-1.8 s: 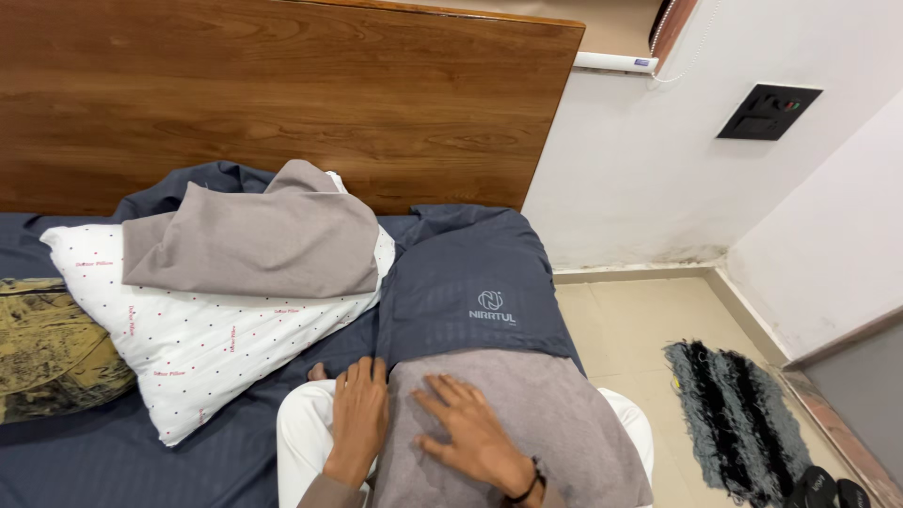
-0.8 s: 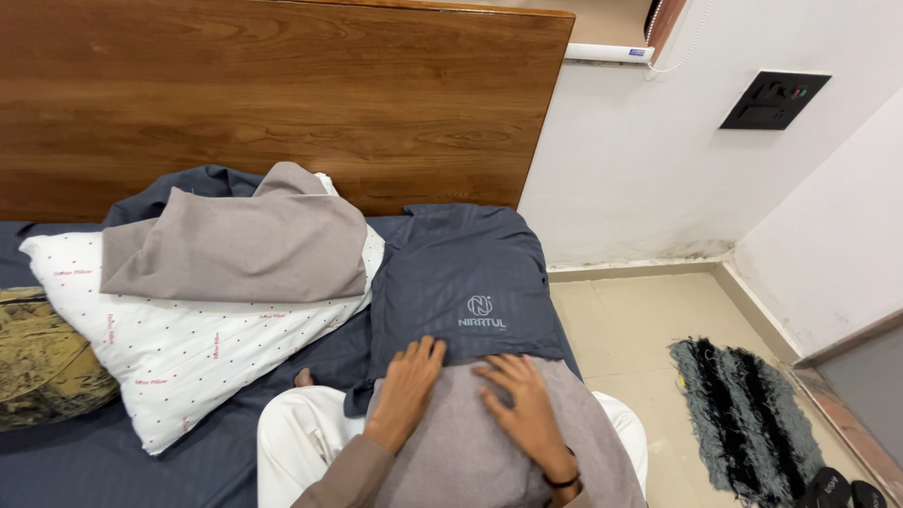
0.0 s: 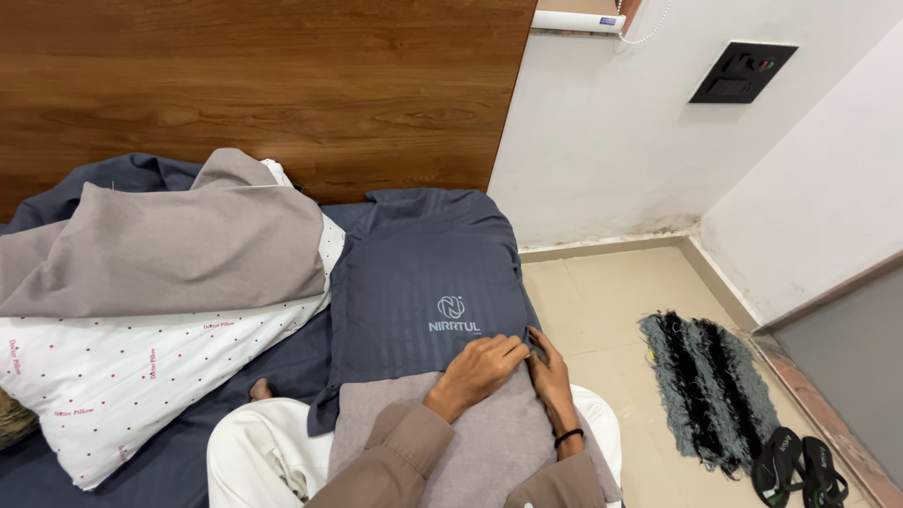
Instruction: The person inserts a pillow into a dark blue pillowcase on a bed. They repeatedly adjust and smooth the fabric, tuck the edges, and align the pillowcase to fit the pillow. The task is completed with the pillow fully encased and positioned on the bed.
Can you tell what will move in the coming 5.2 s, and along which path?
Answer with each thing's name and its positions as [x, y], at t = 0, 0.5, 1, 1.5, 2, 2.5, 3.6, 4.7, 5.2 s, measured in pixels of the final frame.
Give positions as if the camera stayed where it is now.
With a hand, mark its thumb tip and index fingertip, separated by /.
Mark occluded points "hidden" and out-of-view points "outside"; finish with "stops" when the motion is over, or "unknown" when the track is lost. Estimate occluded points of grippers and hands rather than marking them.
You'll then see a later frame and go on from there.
dark blue pillowcase with logo: [427, 289] [436, 286] [423, 283] [425, 277] [425, 287] [431, 312] [432, 316] stops
grey-mauve pillow: [449, 440] [457, 437] [450, 432] [442, 420] [442, 434] [445, 458] stops
left hand: [516, 355]/[518, 354] [518, 360]/[517, 348] [501, 357]/[513, 320] [440, 331]/[449, 295] [350, 372]/[356, 341] [337, 421]/[358, 383] [434, 326]/[423, 309] [358, 323]/[357, 321] [357, 316]/[361, 313]
right hand: [530, 350]/[529, 328] [536, 348]/[536, 331] [543, 356]/[538, 338] [534, 361]/[539, 349] [530, 358]/[526, 351] [542, 408]/[535, 396] [465, 317]/[465, 315] [511, 318]/[502, 311] [521, 313]/[520, 310]

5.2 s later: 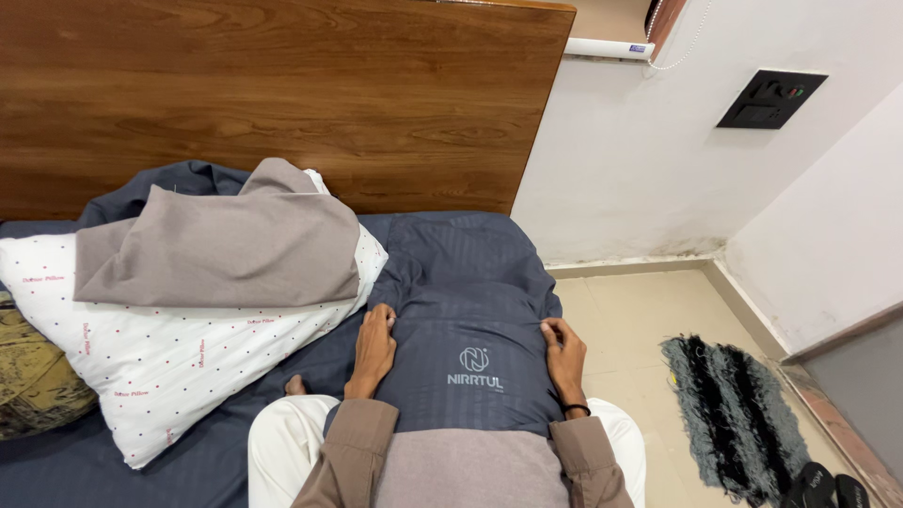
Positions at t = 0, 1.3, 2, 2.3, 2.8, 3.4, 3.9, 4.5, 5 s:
left hand: [389, 321]/[393, 318] [422, 347]/[418, 347] [398, 337]/[404, 326] [390, 341]/[394, 332] [383, 335]/[379, 329] [399, 323]/[394, 301] [392, 329]/[389, 318] [400, 329]/[393, 325] [375, 326]/[367, 332]
right hand: [547, 325]/[546, 323] [512, 330]/[513, 322] [521, 340]/[519, 338] [547, 342]/[537, 328] [556, 352]/[546, 323] [556, 342]/[552, 326] [558, 342]/[557, 328] stops

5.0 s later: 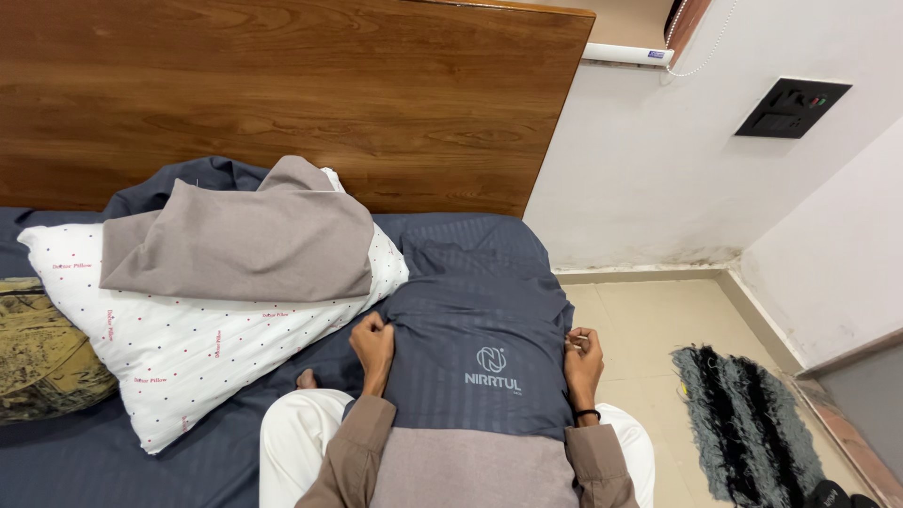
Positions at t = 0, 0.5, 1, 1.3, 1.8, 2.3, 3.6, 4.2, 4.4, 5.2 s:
dark blue pillowcase with logo: [478, 337] [480, 335] [475, 353] [475, 350] [478, 236] [459, 269] [459, 269] [465, 267] [461, 269] [462, 277]
grey-mauve pillow: [477, 470] [478, 467] [474, 475] [476, 473] [467, 411] [468, 399] [482, 397] [497, 388] [497, 388] [506, 396]
left hand: [387, 321]/[378, 327] [411, 322]/[412, 316] [403, 343]/[397, 345] [421, 340]/[392, 328] [414, 223]/[379, 189] [410, 320]/[387, 307] [379, 350]/[374, 349] [417, 357]/[423, 326] [431, 342]/[433, 324] [419, 376]/[418, 370]
right hand: [568, 344]/[570, 334] [541, 325]/[542, 321] [541, 336]/[542, 335] [535, 339]/[549, 326] [562, 229]/[591, 201] [498, 319]/[505, 293] [391, 376]/[396, 344] [416, 396]/[425, 359] [421, 400]/[438, 355] [424, 413]/[434, 369]

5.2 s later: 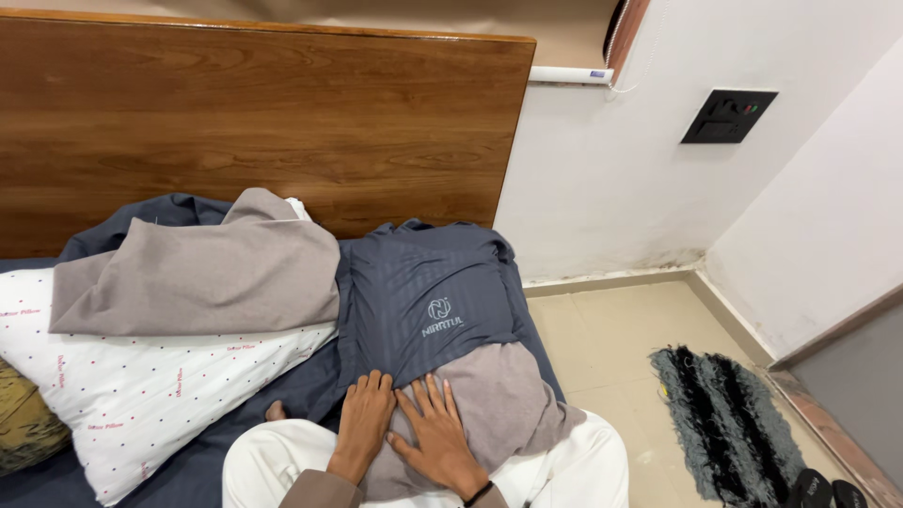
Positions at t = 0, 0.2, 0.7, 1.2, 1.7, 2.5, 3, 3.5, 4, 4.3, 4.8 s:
grey-mauve pillow: [473, 413] [468, 414] [466, 413] [447, 409] [428, 423] [439, 425] [431, 428] [436, 435] [433, 440] [442, 438] [443, 430]
left hand: [388, 400]/[386, 395] [390, 394]/[386, 390] [423, 381]/[428, 365] [531, 333]/[519, 323] [521, 368]/[524, 364] [379, 372]/[375, 360] [385, 378]/[389, 360] [364, 378]/[372, 352] [340, 396]/[325, 375] [340, 398]/[342, 390] [331, 399]/[333, 383]
right hand: [391, 438]/[400, 392] [431, 428]/[425, 386] [521, 366]/[534, 357] [532, 357]/[510, 354] [525, 361]/[509, 370] [535, 370]/[532, 360] [486, 372]/[486, 356] [476, 396]/[479, 392] [478, 392]/[477, 384] [419, 462]/[410, 419] [367, 484]/[359, 434]

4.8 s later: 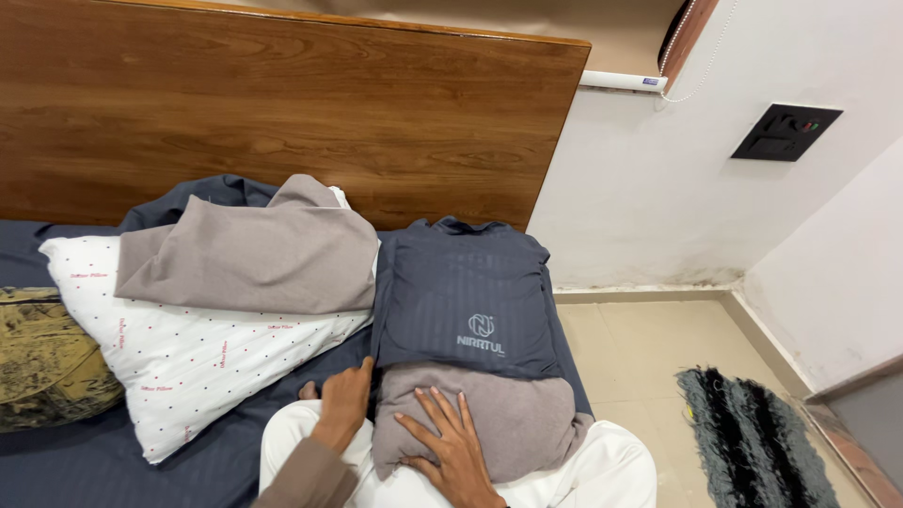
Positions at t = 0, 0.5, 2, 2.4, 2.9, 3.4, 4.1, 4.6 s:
dark blue pillowcase with logo: [466, 299] [467, 296] [466, 361] [473, 357] [465, 356] [470, 361] stops
grey-mauve pillow: [480, 421] [483, 422] [481, 492] [491, 496] [491, 497] [491, 503] [477, 503] [473, 507]
left hand: [366, 380]/[369, 365] [387, 402]/[389, 365] [356, 467]/[369, 435] [443, 358]/[449, 338] [470, 338]/[469, 338] [468, 340]/[466, 339] [392, 335]/[396, 322] [407, 342]/[406, 337]
right hand: [401, 464]/[397, 415] [430, 456]/[421, 424] [595, 481]/[572, 454] [541, 364]/[533, 345] [528, 341]/[526, 334] [536, 344]/[533, 349] [554, 348]/[546, 338] [573, 343]/[567, 339]

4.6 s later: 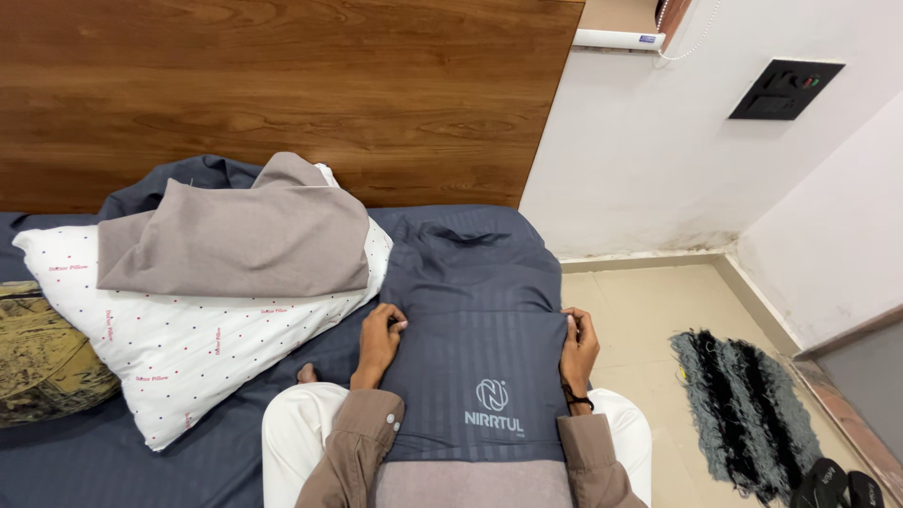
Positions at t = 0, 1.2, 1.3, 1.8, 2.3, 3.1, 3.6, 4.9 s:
dark blue pillowcase with logo: [471, 343] [476, 357] [476, 359] [470, 362] stops
grey-mauve pillow: [473, 484] [479, 489] [486, 491] [478, 488] [493, 489] [495, 490] [496, 489] [476, 494]
left hand: [401, 323]/[399, 318] [410, 321]/[410, 324] [404, 322]/[405, 328] [430, 335]/[424, 328] [418, 339]/[419, 348] [391, 333]/[381, 327] [387, 336]/[375, 328] [401, 329]/[401, 312]
right hand: [569, 319]/[562, 315] [545, 317]/[542, 324] [555, 317]/[549, 322] [518, 332]/[518, 317] [513, 330]/[511, 325] [539, 329]/[536, 324] [555, 337]/[549, 326] [551, 325]/[550, 316]

